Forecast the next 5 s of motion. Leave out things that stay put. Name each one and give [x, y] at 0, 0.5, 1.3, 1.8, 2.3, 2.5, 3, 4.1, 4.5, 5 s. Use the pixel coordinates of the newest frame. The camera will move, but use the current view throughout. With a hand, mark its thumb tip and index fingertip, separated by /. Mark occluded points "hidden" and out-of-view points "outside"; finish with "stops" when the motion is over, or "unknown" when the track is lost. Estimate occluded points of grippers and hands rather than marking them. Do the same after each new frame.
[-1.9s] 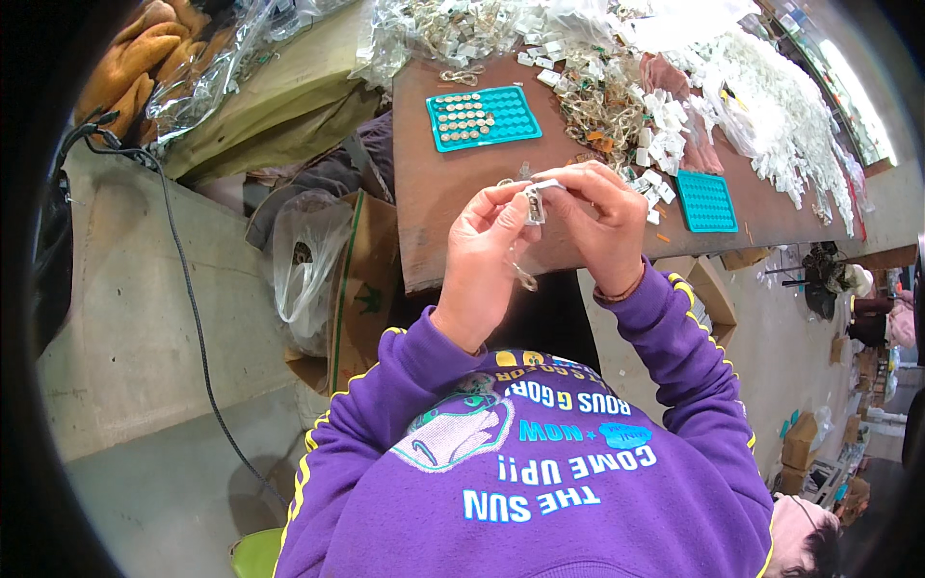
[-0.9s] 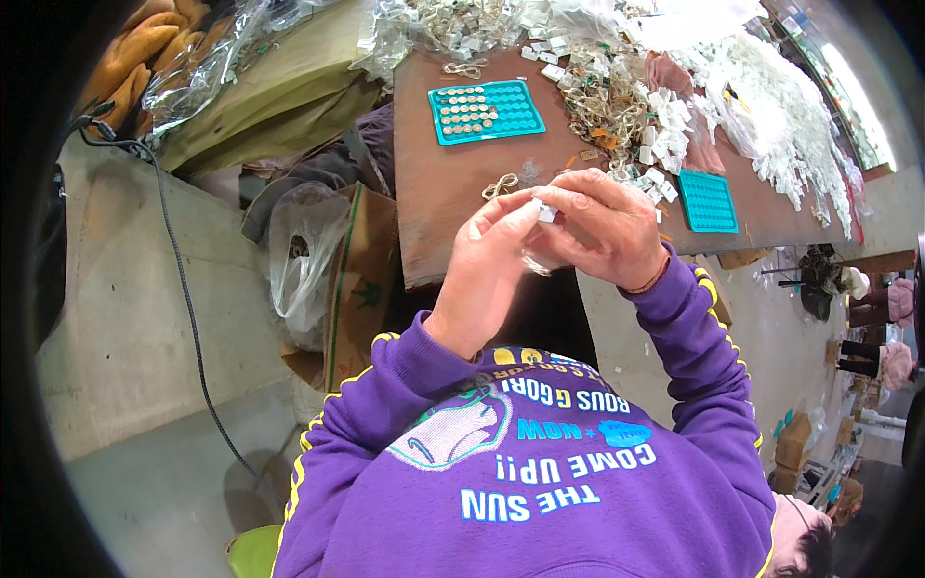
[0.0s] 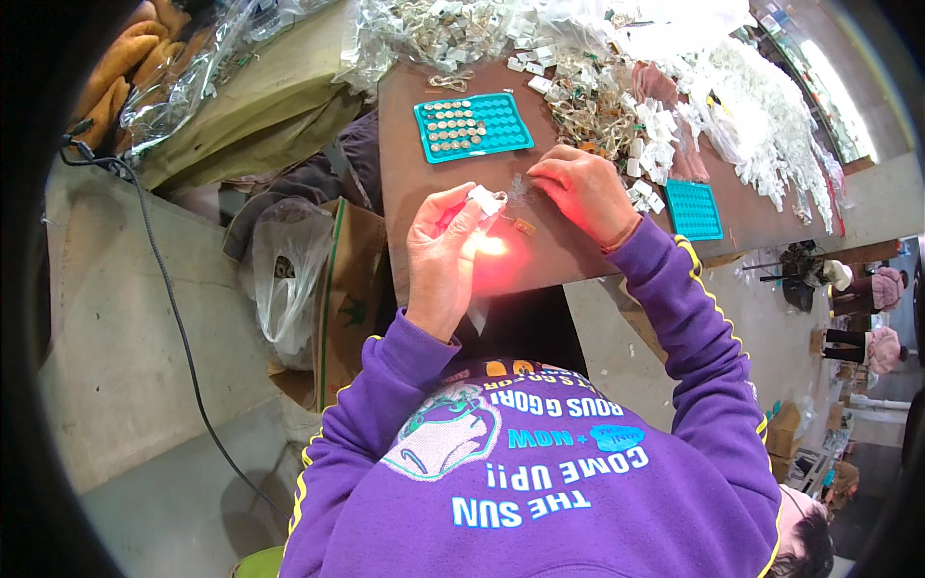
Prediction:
white battery case with wire: [484, 201] [474, 196] [476, 201] [478, 201] [488, 199] [494, 202] [490, 202] [494, 210] [491, 211] [513, 225]
small clear plastic tab: hidden hidden [528, 171] [540, 163] [520, 177] [510, 182] [501, 192] [502, 198] hidden hidden
left hand: [467, 205]/[472, 185] [458, 204]/[463, 182] [458, 204]/[465, 183] [458, 200]/[469, 183] [465, 195]/[479, 178] [469, 197]/[484, 180] [469, 196]/[485, 183] [475, 202]/[490, 189] [471, 203]/[487, 194] [499, 203]/[508, 188]
right hand: [539, 180]/[537, 173] [533, 182]/[534, 177] [542, 167]/[542, 164] [548, 160]/[544, 159] [537, 174]/[527, 166] [523, 178]/[513, 168] [513, 189]/[511, 182] [511, 203]/[516, 198] [509, 206]/[513, 202] [548, 214]/[554, 187]

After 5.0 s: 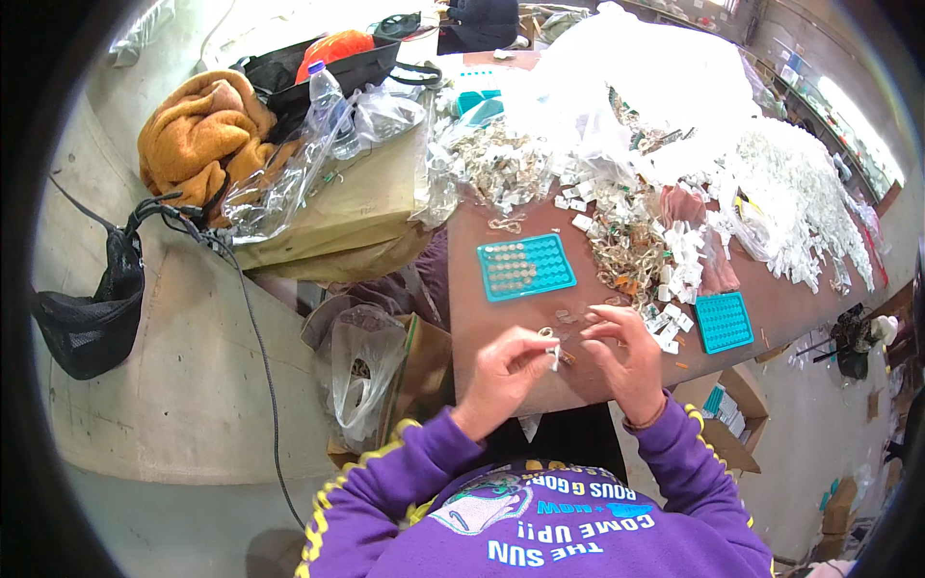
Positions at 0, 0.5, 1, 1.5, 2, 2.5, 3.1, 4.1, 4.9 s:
white hinged battery case: hidden hidden [580, 187] [475, 308] [527, 361] [532, 367] [538, 358] [549, 355] [552, 362]
coiled LED wire with circuit board: [546, 334] [546, 334] [546, 334] [546, 334] [564, 411] [571, 360] [590, 392] [574, 404] [568, 388]
left hand: [543, 338]/[550, 325] [562, 206]/[566, 201] [570, 195]/[583, 174] [493, 312]/[495, 304] [551, 364]/[569, 362] [566, 366]/[564, 358] [547, 369]/[550, 348] [552, 373]/[542, 365] [558, 374]/[545, 371]
right hand: [583, 345]/[587, 323] [646, 380]/[646, 373] [641, 370]/[642, 363] [571, 361]/[573, 349] [574, 368]/[559, 354] [581, 371]/[583, 360] [582, 361]/[577, 359] [571, 374]/[567, 379] [572, 393]/[572, 391]

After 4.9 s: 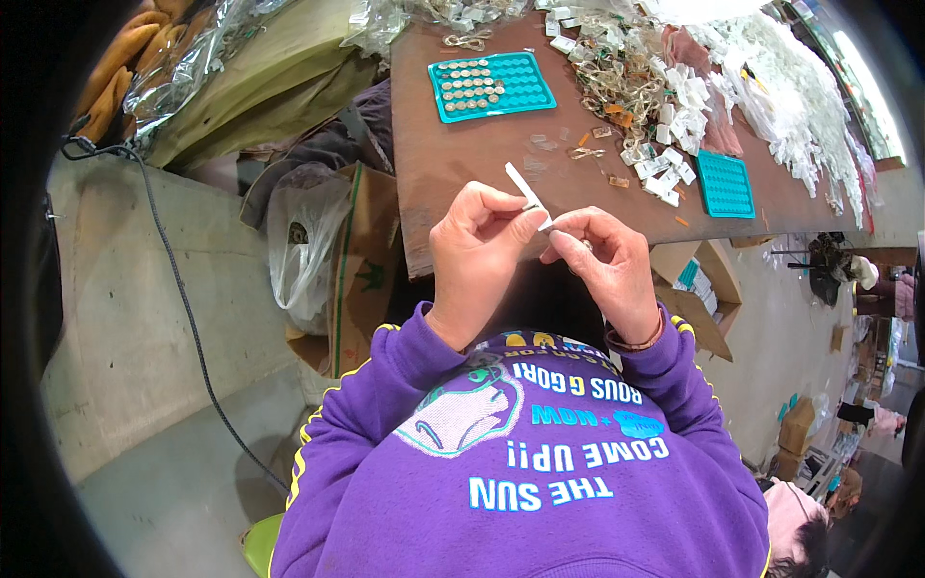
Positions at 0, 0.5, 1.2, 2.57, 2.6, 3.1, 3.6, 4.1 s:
white hinged battery case: [529, 197] [532, 199] [480, 142] [486, 138] [488, 139] [494, 139] [495, 140] [483, 139]
coiled LED wire with circuit board: [551, 231] [555, 239] hidden hidden hidden hidden [519, 211] [512, 202]
silver button battery: hidden hidden hidden [512, 110] [512, 123] [492, 149] [499, 161] [487, 152]
left hand: [537, 213]/[519, 209] [537, 218]/[520, 210] [466, 150]/[476, 145] [472, 151]/[477, 145] [474, 151]/[479, 145] [480, 152]/[489, 145] [475, 151]/[487, 144] [463, 150]/[479, 143]
right hand: [555, 239]/[555, 237] [563, 232]/[565, 230] [552, 123]/[551, 110] [528, 112]/[526, 101] [527, 122]/[525, 111] [515, 159]/[508, 144] [507, 161]/[494, 137] [498, 60]/[492, 53]

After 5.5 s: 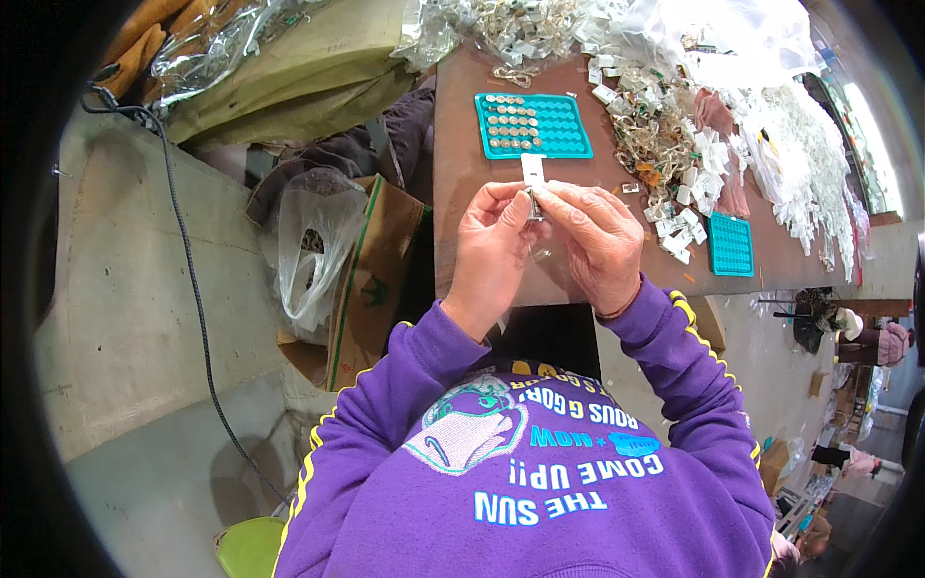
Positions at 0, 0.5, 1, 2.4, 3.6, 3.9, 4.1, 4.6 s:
white hinged battery case: [533, 186] [570, 234] [585, 247] [542, 207] stops
coiled LED wire with circuit board: [541, 254] [557, 276] [574, 300] [541, 247] [543, 256] stops
small clear plastic tab: hidden hidden hidden hidden [581, 189] [577, 190] [575, 186] [559, 208]
left hand: [517, 196]/[526, 191] [542, 219]/[569, 207] [572, 245]/[586, 229] [523, 209]/[530, 185] [517, 199]/[532, 185] stops
right hand: [553, 219]/[546, 183] [574, 247]/[583, 215] [586, 263]/[596, 237] [589, 181]/[590, 175] [590, 177]/[584, 179] [586, 173]/[579, 179] [589, 171]/[581, 182] [560, 200]/[562, 198]

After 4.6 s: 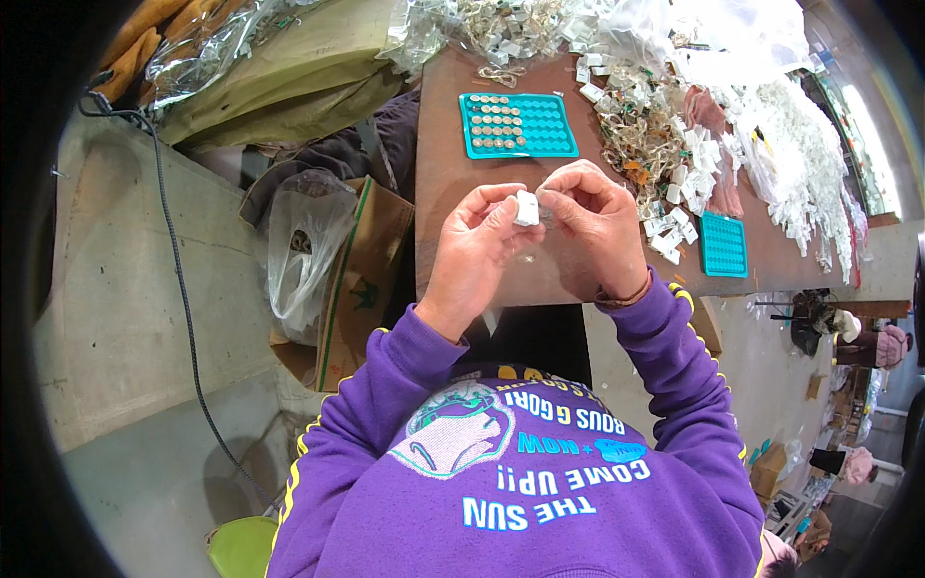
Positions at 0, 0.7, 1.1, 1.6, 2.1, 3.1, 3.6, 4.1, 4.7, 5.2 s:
white hinged battery case: hidden hidden hidden hidden hidden [515, 164] [534, 261] [504, 224] [518, 238] [539, 231]
coiled LED wire with circuit board: [601, 207] [601, 207] [601, 207] [601, 207] [601, 207] [596, 206] [615, 239] [607, 261] [603, 265] [582, 268]
left hand: [503, 200]/[518, 188] [509, 201]/[523, 193] [506, 201]/[520, 195] [498, 208]/[513, 200] [578, 66]/[582, 52] [492, 160]/[494, 157] [579, 273]/[578, 227] [553, 219]/[563, 216] [563, 240]/[562, 238] [548, 253]/[554, 223]
right hand: [542, 198]/[544, 197] [547, 209]/[552, 202] [546, 212]/[549, 209] [538, 220]/[545, 213] [643, 279]/[645, 272] [607, 214]/[607, 201] [630, 213]/[632, 221] [609, 248]/[621, 252] [586, 256]/[591, 247] [584, 253]/[579, 243]

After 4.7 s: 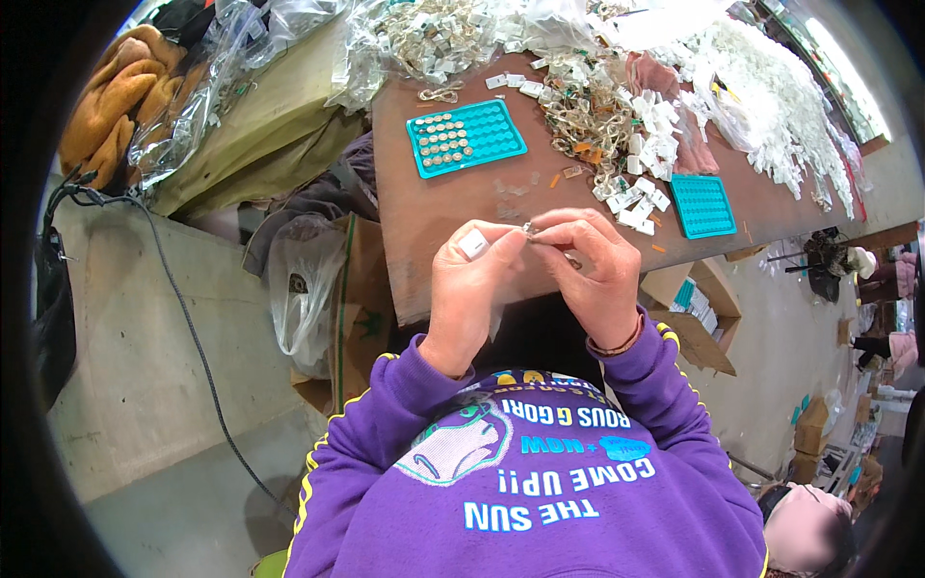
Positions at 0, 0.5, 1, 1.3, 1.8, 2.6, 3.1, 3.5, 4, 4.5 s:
white hinged battery case: [473, 243] [495, 232] [510, 241] [531, 260] [499, 239] [443, 186] [445, 181] [451, 182] [462, 185] [468, 191]
coiled LED wire with circuit board: [556, 251] [537, 258] [535, 307] [538, 335] [516, 273] [485, 249] [468, 235] [463, 236] [467, 246] [473, 245]
silver button battery: hidden hidden hidden hidden hidden hidden hidden [468, 128] [464, 193] [466, 200]
left hand: [515, 235]/[517, 233] [505, 251]/[510, 221] [514, 269]/[500, 249] [526, 283]/[515, 271] [505, 260]/[488, 252] [429, 192]/[440, 192] [436, 195]/[441, 191] [438, 195]/[448, 188] [455, 199]/[458, 194] [455, 198]/[463, 196]
right hand: [544, 246]/[544, 236] [539, 244]/[534, 235] [529, 268]/[524, 266] [529, 280]/[522, 278] [531, 273]/[532, 268] [499, 161]/[502, 153] [485, 132]/[486, 124] [473, 127]/[471, 118] [480, 195]/[475, 183] [478, 195]/[470, 181]

